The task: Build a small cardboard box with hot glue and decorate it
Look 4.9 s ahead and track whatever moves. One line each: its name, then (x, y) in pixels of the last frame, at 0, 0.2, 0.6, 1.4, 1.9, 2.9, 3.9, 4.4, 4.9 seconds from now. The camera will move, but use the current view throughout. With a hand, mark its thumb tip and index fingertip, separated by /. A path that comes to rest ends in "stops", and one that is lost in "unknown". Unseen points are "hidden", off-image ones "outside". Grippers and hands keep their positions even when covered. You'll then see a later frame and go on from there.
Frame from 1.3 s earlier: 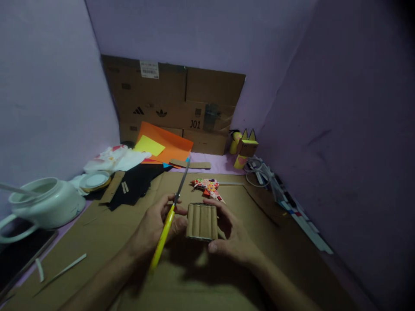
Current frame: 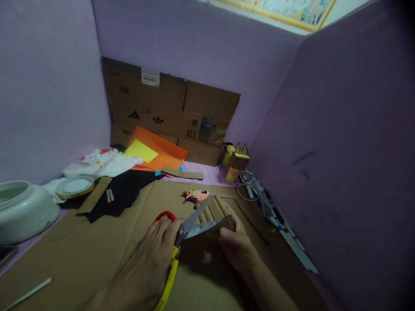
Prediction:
small corrugated cardboard box: (217, 214) (213, 215) (210, 215) (211, 216) (211, 217) (211, 224) (192, 249) (218, 221) (218, 231)
scissors with red and yellow handles: (180, 238) (182, 238) (182, 237) (182, 239) (183, 238) (164, 236) (172, 234) (177, 232) (179, 237)
left hand: (169, 248)/(181, 222) (163, 253)/(184, 224) (167, 250)/(183, 224) (164, 246)/(180, 229) (164, 244)/(180, 234) (175, 232)/(177, 221) (180, 234)/(184, 221) (171, 242)/(181, 216) (167, 253)/(181, 230)
right hand: (222, 234)/(215, 200) (217, 235)/(215, 202) (214, 235)/(214, 203) (212, 235)/(215, 205) (211, 234)/(215, 205) (206, 248)/(219, 210) (208, 262)/(188, 226) (230, 241)/(219, 201) (226, 260)/(221, 211)

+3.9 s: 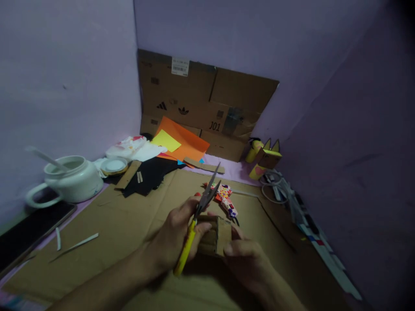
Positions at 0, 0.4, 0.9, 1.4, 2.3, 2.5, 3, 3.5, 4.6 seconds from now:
small corrugated cardboard box: (214, 236) (243, 214) (242, 224) (248, 227) (251, 235) (252, 235) (252, 234) (247, 227) (238, 236)
scissors with red and yellow handles: (195, 218) (198, 218) (199, 222) (201, 228) (203, 229) (203, 230) (202, 231) (199, 232) (201, 230)
left hand: (203, 220)/(208, 208) (192, 225)/(203, 203) (188, 234)/(202, 217) (184, 241)/(203, 227) (181, 236)/(200, 222) (180, 236)/(200, 228) (184, 242)/(198, 234) (190, 251)/(195, 251) (188, 236)/(197, 236)
right hand: (230, 251)/(211, 214) (257, 236)/(244, 195) (251, 254)/(246, 206) (256, 256)/(249, 210) (252, 259)/(248, 212) (253, 259)/(248, 210) (257, 257)/(248, 209) (257, 249)/(246, 209) (242, 268)/(247, 220)

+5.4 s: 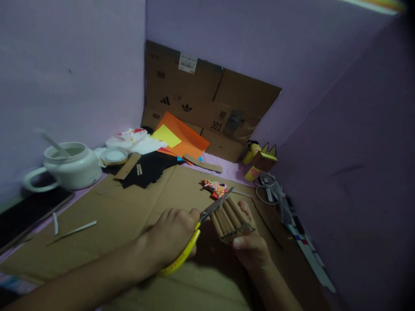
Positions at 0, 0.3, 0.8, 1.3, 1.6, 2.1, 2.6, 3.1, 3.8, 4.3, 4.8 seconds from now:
small corrugated cardboard box: (231, 221) (237, 222) (232, 214) (214, 218) (207, 221) (206, 215) (205, 212) (209, 215) (211, 208) stops
scissors with red and yellow handles: (199, 219) (174, 190) (167, 191) (173, 188) stops
left hand: (186, 240)/(194, 227) (170, 196)/(170, 193) (167, 199)/(166, 189) (210, 222)/(205, 189) (213, 229)/(206, 199) (204, 212)/(206, 202) (203, 212)/(199, 197) (209, 231)/(204, 197) (209, 215)/(205, 194) (210, 207)/(208, 198) (208, 207)/(200, 196)
right hand: (237, 241)/(232, 199) (250, 241)/(230, 198) (244, 235)/(231, 192) (210, 232)/(220, 197) (202, 247)/(214, 199) (202, 231)/(209, 201) (214, 230)/(215, 195) (206, 236)/(214, 200) (200, 227)/(218, 200) (237, 205)/(233, 228) (226, 214)/(219, 197)

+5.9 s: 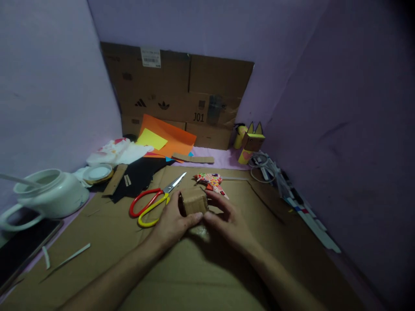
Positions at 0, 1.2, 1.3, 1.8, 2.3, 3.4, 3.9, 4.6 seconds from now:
small corrugated cardboard box: (194, 204) (200, 203) (199, 203) (197, 207) (198, 208) (208, 200) (199, 204) (203, 202)
left hand: (203, 212)/(192, 190) (202, 221)/(197, 192) (201, 218)/(197, 191) (201, 208)/(197, 194) (201, 214)/(195, 193) (200, 210)/(197, 191) (196, 198)/(195, 195) (197, 205)/(198, 191)
right hand: (206, 210)/(205, 190) (210, 212)/(208, 210) (210, 210)/(208, 206) (212, 208)/(209, 204) (213, 209)/(211, 214) (214, 199)/(203, 190) (209, 216)/(208, 189) (211, 213)/(212, 183)

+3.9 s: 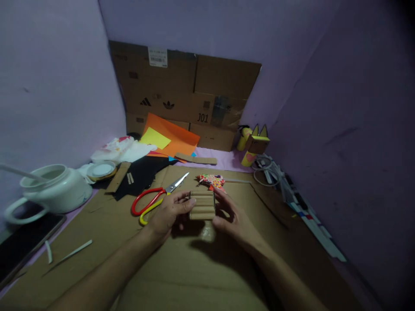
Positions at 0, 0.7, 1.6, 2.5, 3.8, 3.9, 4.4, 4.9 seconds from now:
small corrugated cardboard box: (202, 206) (207, 203) (204, 215) (210, 207) (208, 211) (208, 211) (204, 200) (202, 210)
left hand: (199, 199)/(198, 196) (200, 206)/(202, 192) (196, 204)/(191, 185) (201, 213)/(198, 191) (210, 228)/(203, 195) (210, 228)/(203, 196) (206, 217)/(196, 186) (202, 212)/(197, 197)
right hand: (212, 218)/(211, 190) (214, 215)/(216, 185) (207, 226)/(213, 201) (217, 204)/(213, 191) (208, 227)/(211, 195) (208, 227)/(210, 196) (212, 214)/(216, 193) (214, 214)/(213, 199)

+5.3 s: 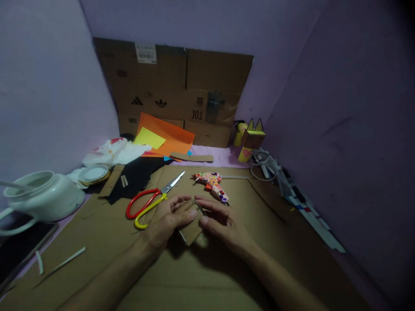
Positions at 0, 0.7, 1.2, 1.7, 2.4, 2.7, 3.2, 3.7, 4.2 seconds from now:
small corrugated cardboard box: (191, 223) (194, 225) (194, 225) (198, 226) (198, 227) (197, 227) (191, 220) (182, 210) (182, 208)
colorful patterned hot glue gun: (211, 181) (211, 181) (211, 181) (211, 181) (211, 181) (211, 181) (210, 180) (234, 186) (215, 210)
left hand: (199, 211)/(191, 197) (197, 212)/(194, 206) (196, 212)/(192, 206) (200, 215)/(194, 208) (204, 220)/(198, 209) (203, 218)/(197, 208) (195, 209)/(189, 204) (185, 202)/(178, 195) (186, 201)/(176, 193)
right hand: (200, 218)/(194, 203) (196, 217)/(196, 203) (195, 218)/(198, 198) (199, 222)/(197, 200) (209, 213)/(204, 218) (211, 205)/(207, 214) (209, 193)/(214, 193) (232, 203)/(225, 208) (216, 225)/(207, 213)

